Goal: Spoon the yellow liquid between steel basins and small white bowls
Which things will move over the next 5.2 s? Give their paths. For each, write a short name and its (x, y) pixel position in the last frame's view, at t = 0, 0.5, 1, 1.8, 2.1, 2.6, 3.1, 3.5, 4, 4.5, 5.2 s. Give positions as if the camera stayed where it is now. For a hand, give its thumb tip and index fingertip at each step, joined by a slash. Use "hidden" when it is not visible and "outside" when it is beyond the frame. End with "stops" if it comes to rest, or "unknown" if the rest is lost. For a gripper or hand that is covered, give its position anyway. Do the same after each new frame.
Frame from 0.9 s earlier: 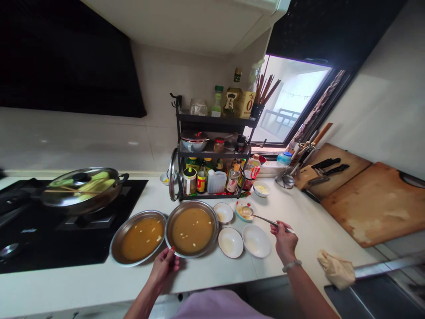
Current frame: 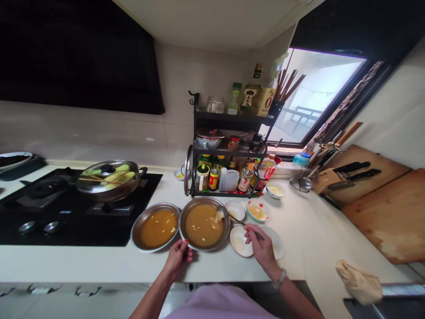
long-handled steel ladle: (237, 222) (272, 215) (273, 222) (273, 219) (251, 217) (244, 216) (275, 219) (272, 221) (270, 216) (239, 220) (275, 218)
right hand: (250, 230)/(245, 227) (280, 221)/(277, 218) (286, 222)/(285, 225) (288, 220)/(288, 221) (267, 218)/(266, 219) (258, 228)/(253, 224) (281, 223)/(279, 221) (286, 221)/(286, 224) (285, 218)/(285, 219) (252, 226)/(248, 223) (280, 223)/(278, 220)

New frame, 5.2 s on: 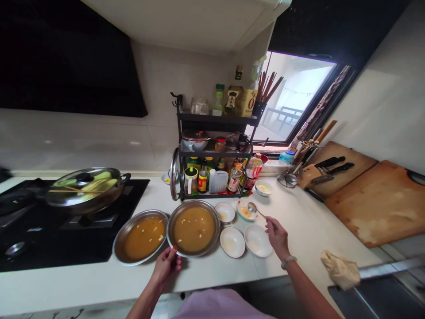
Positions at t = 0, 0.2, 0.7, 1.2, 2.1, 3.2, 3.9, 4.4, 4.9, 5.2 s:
long-handled steel ladle: (263, 216) (257, 215) (265, 218) (246, 215) (270, 217) (274, 215) (276, 213) (273, 211) (242, 219) (228, 225)
left hand: (179, 246)/(177, 254) (178, 246)/(176, 254) (179, 246)/(177, 253) (179, 247)/(177, 255) (239, 214)/(240, 218) unknown
right hand: (267, 220)/(266, 218) (265, 218)/(264, 217) (277, 217)/(277, 219) (260, 215)/(259, 215) (276, 222)/(273, 219) (280, 223)/(273, 221) (289, 212)/(284, 214) (287, 211)/(283, 213) (257, 217)/(254, 218) (238, 233)/(233, 229)

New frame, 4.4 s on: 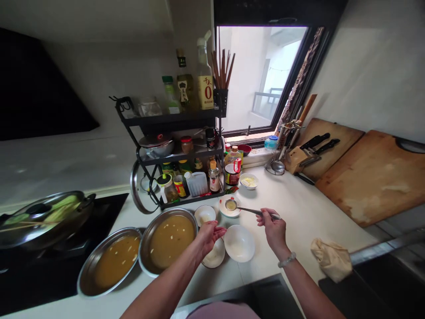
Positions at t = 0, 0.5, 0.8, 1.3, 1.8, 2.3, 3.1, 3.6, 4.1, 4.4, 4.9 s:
long-handled steel ladle: (250, 210) (211, 227) (194, 237) (172, 244) (119, 267) (136, 256) (164, 249) (120, 272) (132, 259) (148, 251) (161, 248)
left hand: (217, 221)/(218, 220) (148, 282)/(154, 283) (116, 305)/(121, 303) (91, 292)/(91, 297) (89, 291)/(94, 299) (87, 293)/(92, 300) (89, 292)/(95, 299) (87, 292)/(91, 302) stops
right hand: (263, 208)/(262, 210) (225, 224)/(226, 223) (204, 247)/(200, 242) (182, 248)/(188, 240) (123, 272)/(126, 268) (143, 252)/(154, 246) (169, 270)/(165, 264) (124, 271)/(130, 266) (140, 255)/(152, 248) (157, 249)/(166, 243) (167, 263)/(167, 255)

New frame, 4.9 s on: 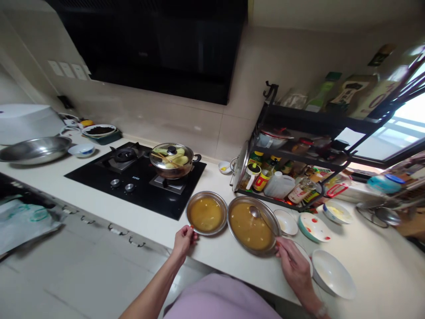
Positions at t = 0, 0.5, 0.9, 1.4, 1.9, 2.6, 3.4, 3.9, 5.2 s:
long-handled steel ladle: (269, 229) (224, 228) (230, 222) (238, 222) (235, 222) (231, 221) (251, 223) (273, 232) (243, 222)
right hand: (279, 247)/(275, 240) (234, 235)/(227, 232) (241, 222)/(239, 221) (253, 222)/(253, 222) unknown

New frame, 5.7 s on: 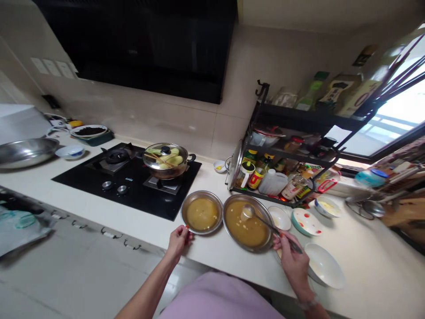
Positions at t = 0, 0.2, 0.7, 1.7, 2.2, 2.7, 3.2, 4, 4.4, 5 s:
long-handled steel ladle: (268, 226) (267, 227) (224, 218) (263, 224) (260, 225) (219, 224) (239, 221) (263, 227) (229, 235) (222, 234)
left hand: (190, 225)/(188, 233) (190, 225)/(188, 233) (190, 225)/(187, 233) (190, 225)/(188, 233) (191, 225)/(188, 233) (190, 225)/(188, 232) (190, 225)/(188, 233) (188, 228)/(186, 231) (185, 237)/(182, 232) (185, 223)/(187, 226)
right hand: (281, 235)/(279, 232) (277, 247)/(273, 240) (234, 226)/(229, 223) (279, 229)/(279, 228) (272, 243)/(267, 236) (232, 224)/(230, 223) (256, 222)/(255, 223) (277, 253)/(272, 246) (237, 246)/(232, 239) (233, 234)/(233, 229)

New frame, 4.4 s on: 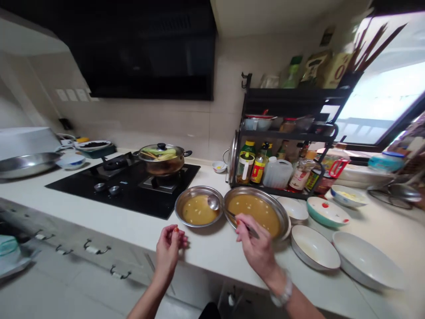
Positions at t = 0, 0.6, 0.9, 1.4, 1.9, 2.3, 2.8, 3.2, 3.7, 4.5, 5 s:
long-handled steel ladle: (230, 214) (223, 218) (222, 216) (258, 210) (257, 228) (208, 219) (179, 205) (182, 206) (186, 201) (228, 205) (185, 199)
left hand: (178, 230)/(177, 228) (180, 215)/(182, 222) (182, 216)/(184, 225) (177, 218)/(179, 221) (213, 240)/(216, 235) (211, 228)/(215, 227) (181, 202)/(183, 208) (172, 199)/(177, 201) (173, 192)/(179, 194) (228, 206)/(235, 204) (182, 194)/(187, 196)
right hand: (241, 226)/(234, 219) (235, 212)/(235, 213) (236, 208)/(237, 211) (278, 206)/(279, 208) (266, 247)/(253, 239) (207, 234)/(203, 235) (257, 272)/(249, 260) (279, 255)/(274, 250) stops

